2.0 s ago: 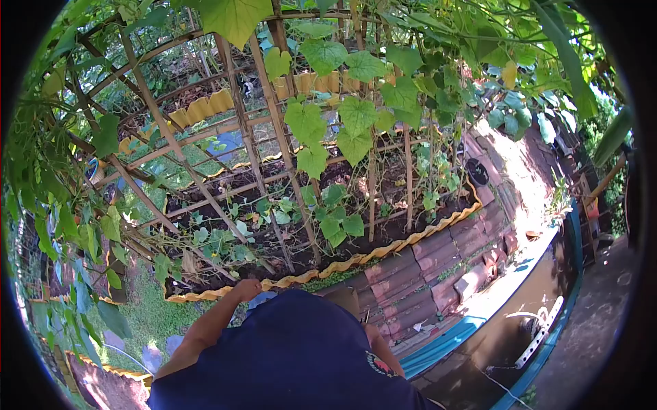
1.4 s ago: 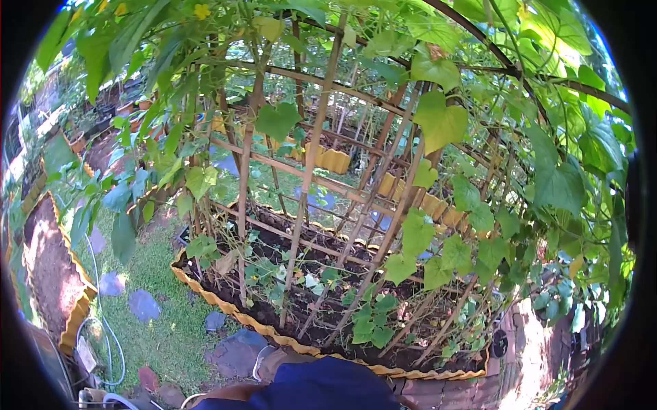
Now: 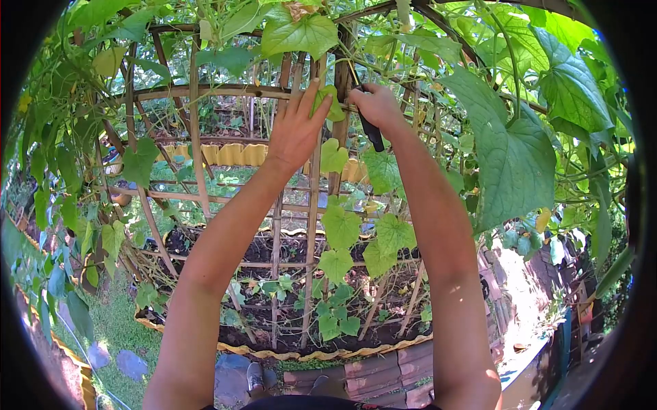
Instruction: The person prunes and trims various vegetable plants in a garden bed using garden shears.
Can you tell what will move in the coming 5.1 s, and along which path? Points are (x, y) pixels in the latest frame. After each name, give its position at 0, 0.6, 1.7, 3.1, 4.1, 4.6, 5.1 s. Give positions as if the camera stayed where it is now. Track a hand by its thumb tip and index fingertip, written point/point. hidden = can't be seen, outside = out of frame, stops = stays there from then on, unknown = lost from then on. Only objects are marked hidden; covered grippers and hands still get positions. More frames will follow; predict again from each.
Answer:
black-handled pruning shears: (368, 118) (367, 119) (332, 87) (350, 132) (329, 74) (317, 48) (325, 59)
bunch of yellow-green leaves: (299, 34) (299, 34) (282, 61) (276, 72) (277, 59) (281, 51) (273, 66)
left hand: (311, 119)/(328, 96) (307, 100)/(307, 61) (281, 102)/(276, 71) (274, 75)/(264, 68) (277, 49)/(279, 9) (278, 47)/(285, 14) (271, 61)/(268, 23)
right hand: (352, 95)/(357, 99) (354, 104)/(361, 105) (318, 68)/(317, 75) (340, 116)/(338, 122) (324, 46)/(317, 55) (311, 16)/(313, 30) (322, 32)/(315, 40)

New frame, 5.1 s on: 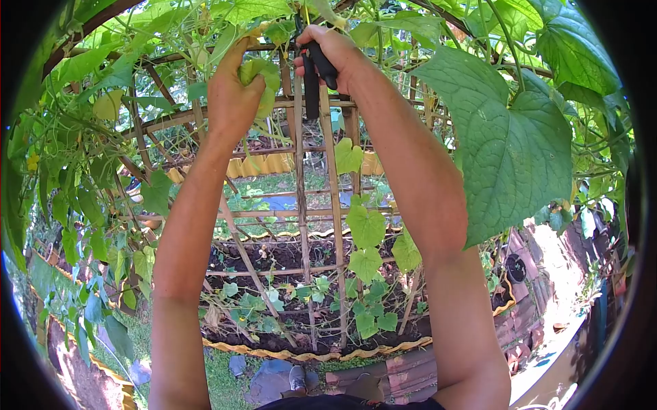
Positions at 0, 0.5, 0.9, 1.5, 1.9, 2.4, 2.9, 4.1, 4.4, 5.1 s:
black-handled pruning shears: (312, 64) (308, 67) (308, 63) (344, 191) (372, 341) (372, 394) (354, 383) (362, 282) (364, 280) (357, 270)
bunch of yellow-green leaves: (261, 82) (262, 84) (256, 86) (265, 264) (260, 314) (275, 233) hidden hidden hidden hidden
bunch of light green leaves: (364, 263) (364, 263) (364, 263) (364, 263) (364, 263) (364, 263) (364, 263) (342, 262) (342, 260) (325, 287)
left hand: (257, 77)/(246, 41) (261, 82)/(250, 43) (253, 92)/(246, 51) (272, 260)/(264, 254) (262, 308)/(257, 306) (270, 222)/(250, 227) (351, 306)/(365, 296) (341, 285)/(342, 264) (339, 285)/(339, 265) (320, 280)/(311, 286)
right hand: (300, 37)/(297, 47) (289, 36)/(293, 46) (283, 34)/(287, 44) (335, 192)/(335, 180) (367, 337)/(367, 334) (373, 388)/(371, 389) (353, 377)/(352, 377) (359, 279)/(355, 281) (361, 275)/(355, 279) (356, 262)/(354, 269)

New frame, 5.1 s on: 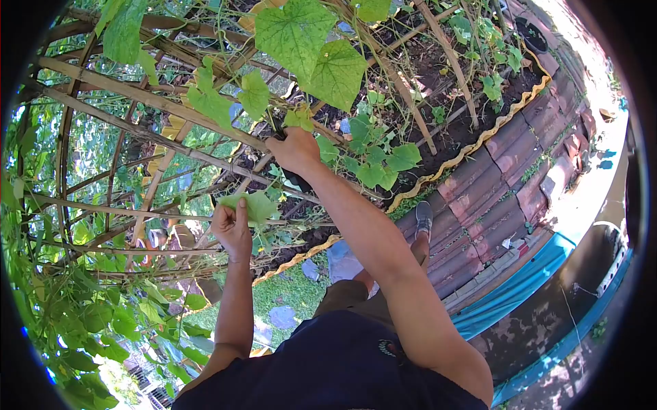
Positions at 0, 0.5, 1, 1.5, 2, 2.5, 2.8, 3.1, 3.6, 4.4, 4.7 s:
black-handled pruning shears: (284, 146) (329, 153) (305, 128) (277, 103) (269, 103) (280, 104) (303, 125) (386, 211) (393, 231) (386, 128) (349, 92)
bunch of light green leaves: (251, 207) (258, 179) (265, 151) (233, 97) (235, 95) (226, 134) (256, 161) (216, 213) (207, 170) hidden hidden
left hand: (240, 203)/(236, 219) (280, 146)/(280, 112) (257, 130)/(241, 95) (236, 89)/(235, 81) (241, 91)/(240, 81) (226, 130)/(214, 128) (252, 162)/(245, 157) (210, 201)/(208, 200) (218, 180)/(209, 172) (348, 120)/(326, 93) (346, 115)/(324, 89)
right hand: (269, 141)/(285, 145) (317, 159)/(327, 155) (299, 143)/(310, 126) (274, 124)/(289, 119) (267, 120)/(280, 113) (273, 116)/(282, 111) (299, 137)/(307, 128) (374, 204)/(378, 201) (386, 229)/(388, 228) (379, 126)/(378, 131) (339, 79)/(338, 88)

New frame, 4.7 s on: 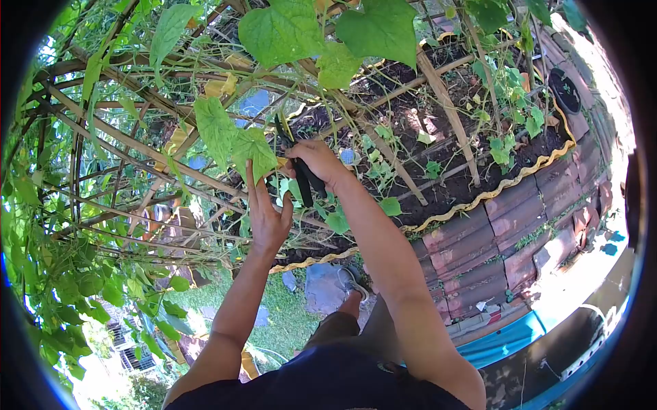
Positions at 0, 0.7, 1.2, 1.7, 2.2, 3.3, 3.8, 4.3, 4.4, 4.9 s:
black-handled pruning shears: (298, 166) (300, 152) (286, 121) (273, 111) (316, 183) (338, 325) (319, 251) (292, 182) stops
pair of broad speckled green leaves: (221, 133) (229, 133) (221, 123) (224, 137) (243, 262) (173, 178) hidden hidden hidden hidden
left hand: (285, 193)/(264, 170) (271, 194)/(249, 175) (233, 158)/(214, 142) (222, 166)/(216, 156) (252, 248)/(248, 243) (182, 178)/(177, 180) (273, 232)/(263, 213) (275, 212)/(257, 190) (275, 213)/(258, 190) (273, 219)/(256, 196)
right hand: (289, 153)/(289, 160) (286, 144)/(289, 151) (272, 131)/(280, 126) (262, 125)/(274, 120) (302, 187)/(311, 172) (332, 317)/(333, 319) (310, 253)/(317, 245) (290, 195)/(301, 174) (287, 195)/(298, 174) (284, 197)/(296, 180)

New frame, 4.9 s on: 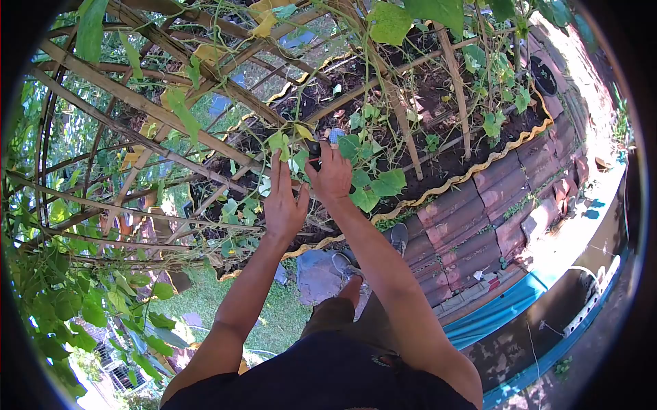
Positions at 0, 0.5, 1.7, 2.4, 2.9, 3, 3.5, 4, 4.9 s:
black-handled pruning shears: (313, 150) (373, 224) (375, 243) (296, 178) (287, 163) (295, 170) (344, 238) (406, 289) (378, 301)
small pale green leaf: (279, 145) (226, 227) hidden hidden hidden hidden hidden hidden hidden
thin vine with withered yellow leaf: (303, 131) (303, 131) (303, 131) (302, 123) (298, 110) (295, 102) hidden hidden hidden
left hand: (304, 186)/(284, 158) (242, 256)/(225, 233) (313, 154)/(317, 140) (287, 117)/(288, 113) (283, 94)/(279, 94) (278, 81)/(274, 82) (269, 74)/(265, 72) (267, 104)/(274, 93) (266, 316)/(266, 310)
right hand: (307, 164)/(322, 143) (362, 232)/(380, 219) (366, 249)/(378, 237) (286, 186)/(295, 187) (273, 172)/(285, 173) (280, 178)/(290, 179) (334, 243)/(338, 242) (401, 282)/(400, 284) (370, 306)/(388, 294)

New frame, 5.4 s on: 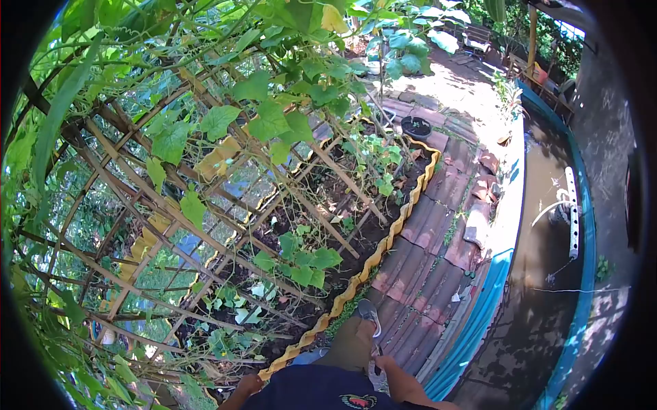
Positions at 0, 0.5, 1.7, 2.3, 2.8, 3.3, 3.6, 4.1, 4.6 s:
black-handled pruning shears: hidden hidden (368, 123) (316, 32) (321, 45) (360, 190) (376, 143) (382, 31) (367, 16)
small wilted yellow leaf: (333, 18) (333, 18) (309, 54) (292, 66) (285, 91) (271, 179) (300, 114) hidden hidden
left hand: (267, 383)/(260, 384) (272, 332)/(270, 323) (313, 55)/(309, 34) (297, 63)/(298, 43) (291, 85)/(286, 70) (277, 160)/(279, 157) (313, 86)/(314, 70) (369, 12)/outside (378, 20)/outside
right hand: (371, 358)/(381, 362) (381, 340)/(388, 344) (360, 132)/(368, 120) (308, 43)/(326, 28) (318, 58)/(334, 45) (353, 194)/(359, 193) (372, 138)/(369, 133) (383, 9)/(365, 25) outside/(350, 6)

